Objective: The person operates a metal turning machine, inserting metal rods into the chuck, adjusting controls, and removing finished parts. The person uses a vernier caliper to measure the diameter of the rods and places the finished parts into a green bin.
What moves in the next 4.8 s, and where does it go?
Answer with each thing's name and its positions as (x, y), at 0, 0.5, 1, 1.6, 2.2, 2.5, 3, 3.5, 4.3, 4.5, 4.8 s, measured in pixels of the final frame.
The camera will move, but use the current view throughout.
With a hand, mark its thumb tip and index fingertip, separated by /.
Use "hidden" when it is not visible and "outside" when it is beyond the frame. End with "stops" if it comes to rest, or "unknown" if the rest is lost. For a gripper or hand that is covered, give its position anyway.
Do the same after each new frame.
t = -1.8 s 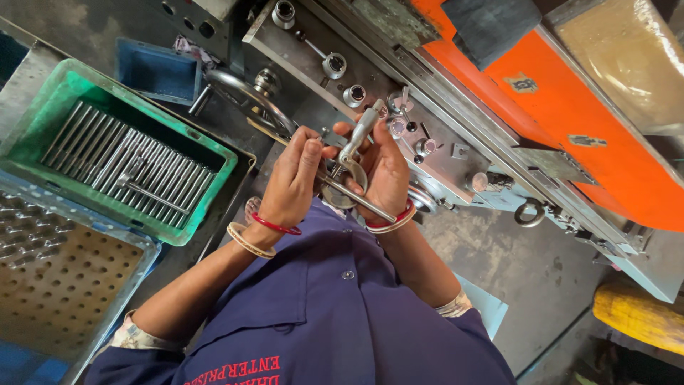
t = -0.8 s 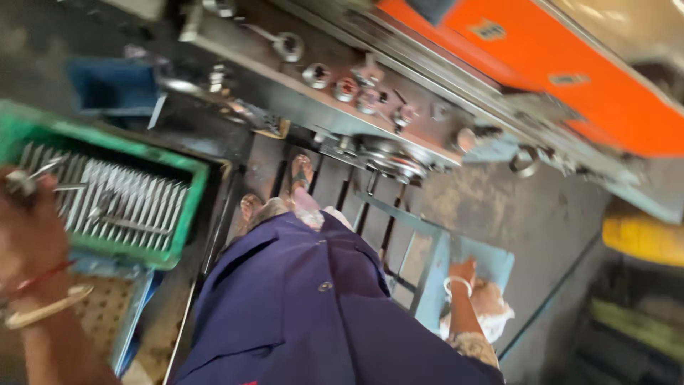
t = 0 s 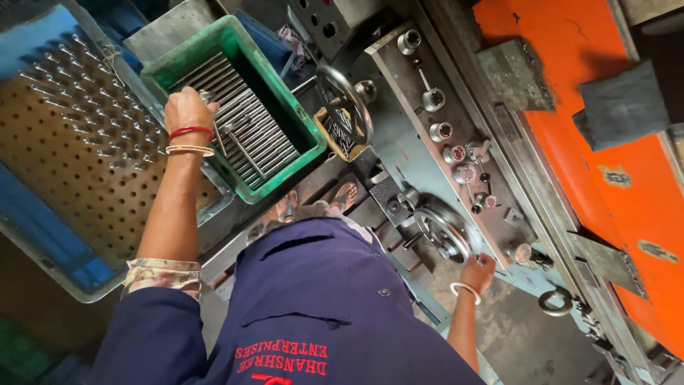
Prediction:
steel rod: (219, 139) (210, 127) (264, 134) (258, 150) (251, 166) (247, 175) (158, 141) (56, 103) (130, 163) hidden hidden
steel rod: hidden hidden hidden hidden hidden hidden hidden (156, 100) (216, 91) (172, 133) (248, 100)
metal driving dog clamp: (201, 98) (200, 80) (250, 82) (303, 86) (245, 103) (229, 108) (199, 109) (55, 95) (115, 135) (129, 144) (196, 84)
small hex key: hidden hidden hidden (442, 139) (277, 102) (256, 111) hidden hidden hidden hidden hidden
left hand: (215, 103)/(194, 100) (202, 91)/(204, 91) (262, 72)/(255, 82) (317, 72)/(310, 82) (253, 79)/(258, 100) (238, 82)/(248, 107) (203, 88)/(201, 105) (39, 79)/(69, 98) (153, 147)/(153, 159) (141, 130)/(153, 146) (181, 75)/(199, 92)
right hand: (473, 249)/(485, 250) (504, 206)/(504, 205) (484, 178)/(489, 177) (429, 154)/(431, 147) (296, 95)/(291, 117) (266, 109)/(266, 112) (209, 120)/(223, 109) (191, 97)/(182, 89) (208, 107)/(203, 93) (200, 123)/(194, 107) (286, 103)/(295, 105)

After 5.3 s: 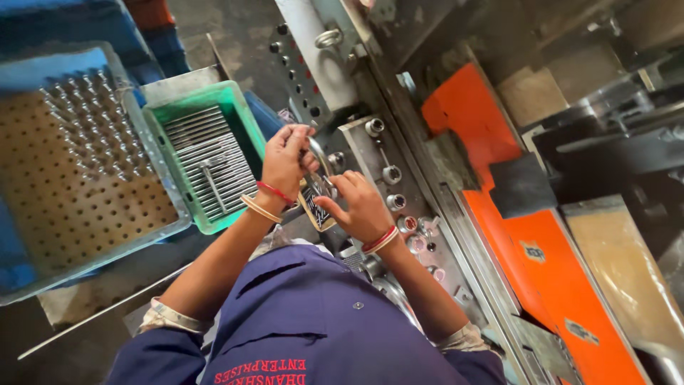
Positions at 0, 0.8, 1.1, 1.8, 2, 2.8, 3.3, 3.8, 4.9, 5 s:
steel rod: (318, 180) (269, 214) (254, 212) (375, 203) (442, 211) (541, 191) (585, 182) (594, 180) hidden hidden
metal driving dog clamp: (303, 144) (313, 171) (306, 174) (399, 172) (498, 186) (579, 161) (575, 153) (578, 155) hidden hidden
small hex key: (327, 184) (331, 188) (325, 186) (528, 304) (582, 336) hidden hidden hidden hidden hidden
left hand: (303, 128)/(308, 132) (330, 164)/(316, 185) (323, 166)/(304, 186) (421, 159)/(413, 166) (501, 197)/(516, 181) (598, 154)/(595, 164) (585, 148)/(588, 151) (589, 144)/(594, 148) (320, 78)/(325, 76) (246, 109)/(249, 107)
right hand: (322, 197)/(331, 186) (333, 199)/(336, 184) (322, 206)/(326, 194) (443, 223)/(431, 237) (575, 310)/(572, 317) outside outside outside (358, 185)/(384, 153) (358, 182)/(377, 152)

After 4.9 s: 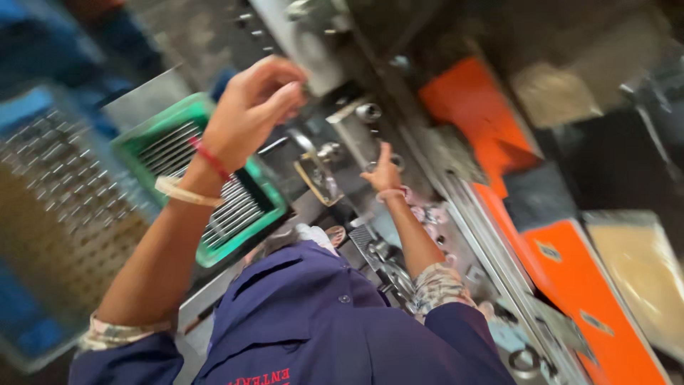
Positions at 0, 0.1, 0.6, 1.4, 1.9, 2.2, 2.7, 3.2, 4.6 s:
steel rod: hidden hidden (231, 225) (275, 208) (292, 225) (300, 235) (316, 240) (388, 281) (399, 284)
metal driving dog clamp: hidden hidden (212, 191) (274, 167) (294, 182) (304, 194) (323, 200) (415, 254) (433, 272)
left hand: (297, 96)/(303, 89) (222, 131)/(224, 125) (224, 197)/(213, 202) (269, 197)/(287, 178) (289, 232)/(308, 191) (296, 241)/(319, 203) (313, 244)/(337, 209) (387, 282)/(420, 259) (407, 277)/(432, 276)
right hand: (360, 172)/(384, 133) (359, 168)/(377, 134) (346, 216)/(354, 207) (353, 321)/(358, 325) (357, 309)/(363, 308) (357, 315)/(362, 315) (357, 313)/(359, 322) (382, 303)/(371, 282) (369, 292)/(384, 291)

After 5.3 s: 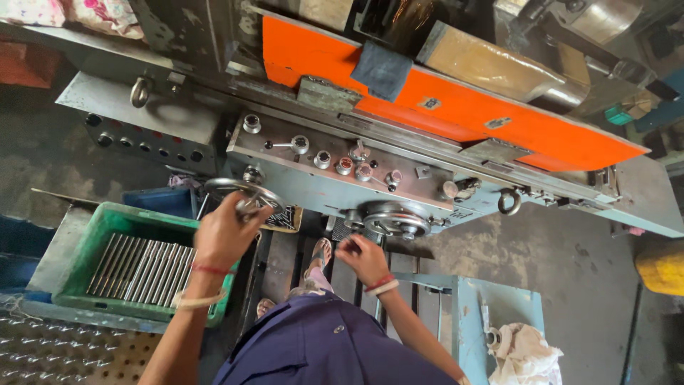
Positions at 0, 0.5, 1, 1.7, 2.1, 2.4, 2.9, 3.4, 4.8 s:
steel rod: (248, 207) (172, 258) (189, 283) (207, 130) (324, 60) (387, 22) (381, 79) hidden (416, 55)
metal driving dog clamp: (250, 203) (186, 245) (184, 244) (228, 112) (337, 18) outside hidden hidden hidden
long tailstock lever: (604, 61) (604, 61) (604, 61) (604, 61) (604, 61) (591, 63) (589, 70) (587, 70) (588, 81)
left hand: (265, 211)/(246, 209) (185, 245)/(188, 247) (180, 244)/(189, 246) (228, 122)/(233, 124) outside outside (409, 26)/(409, 30) (415, 38)/(413, 41) outside/(417, 0)
right hand: (338, 253)/(344, 250) (364, 267)/(370, 267) (362, 274)/(368, 273) (503, 208)/(508, 205) (633, 142)/(647, 137) (660, 105)/(663, 111) (651, 81)/(653, 117) (654, 83)/(654, 124) (660, 101)/(658, 139)

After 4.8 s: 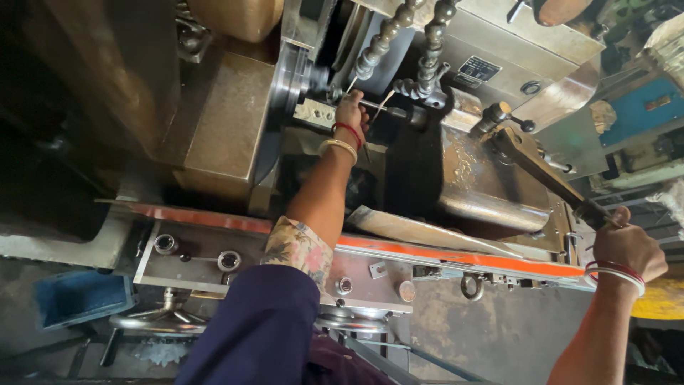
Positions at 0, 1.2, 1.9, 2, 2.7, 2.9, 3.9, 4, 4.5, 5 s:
micrometer: outside outside outside outside outside outside (414, 372) (380, 347) outside outside
steel rod: (374, 106) hidden (350, 109) (351, 108) hidden hidden hidden outside outside outside
steel rod: (364, 148) hidden (364, 103) (367, 103) hidden hidden hidden hidden hidden hidden
metal driving dog clamp: (338, 94) (335, 107) (320, 111) (319, 111) hidden hidden hidden hidden outside outside
small hex key: hidden (598, 237) hidden hidden hidden (360, 280) stops
left hand: (360, 80)/(363, 88) (345, 95)/(348, 100) (338, 85)/(335, 84) (338, 84)/(334, 83) unknown
right hand: (624, 209)/(622, 243) (636, 208)/(626, 230) (622, 223)/(621, 257) (619, 225)/(624, 247) (366, 281)/(367, 269) (374, 303)/(381, 286) (429, 346)/(417, 354) (393, 325)/(379, 329) outside outside

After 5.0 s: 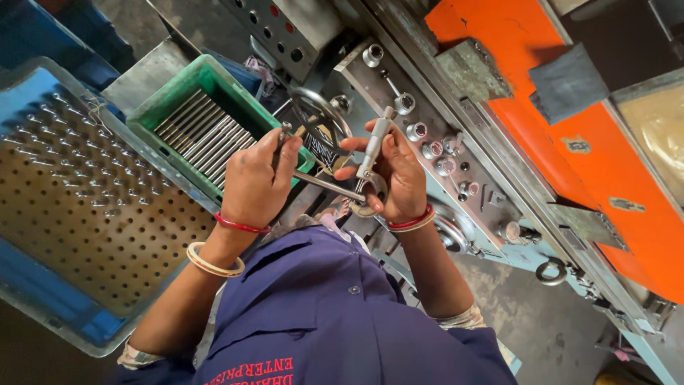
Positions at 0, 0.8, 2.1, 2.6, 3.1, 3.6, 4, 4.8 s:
micrometer: (369, 166) (364, 171) (362, 175) (354, 171) (353, 174) (354, 176) (358, 179) (362, 185)
steel rod: (324, 185) (319, 192) (322, 194) (340, 199) (344, 206) (340, 203) (346, 208) (355, 217)
metal driving dog clamp: (283, 137) (279, 145) (280, 146) (304, 161) (306, 166) (305, 162) (308, 169) (320, 175)
left hand: (296, 140)/(291, 142) (294, 149)/(289, 152) (295, 147)/(292, 161) (317, 155)/(314, 161) (321, 161)/(317, 167) (317, 159)/(316, 175) (324, 164)/(317, 175) (334, 172)/(334, 175)
right hand: (399, 132)/(372, 123) (398, 137)/(370, 133) (383, 145)/(357, 141) (383, 142)/(356, 130) (389, 143)/(359, 144) (384, 147)/(356, 143) (390, 148)/(363, 141) (397, 153)/(367, 150)

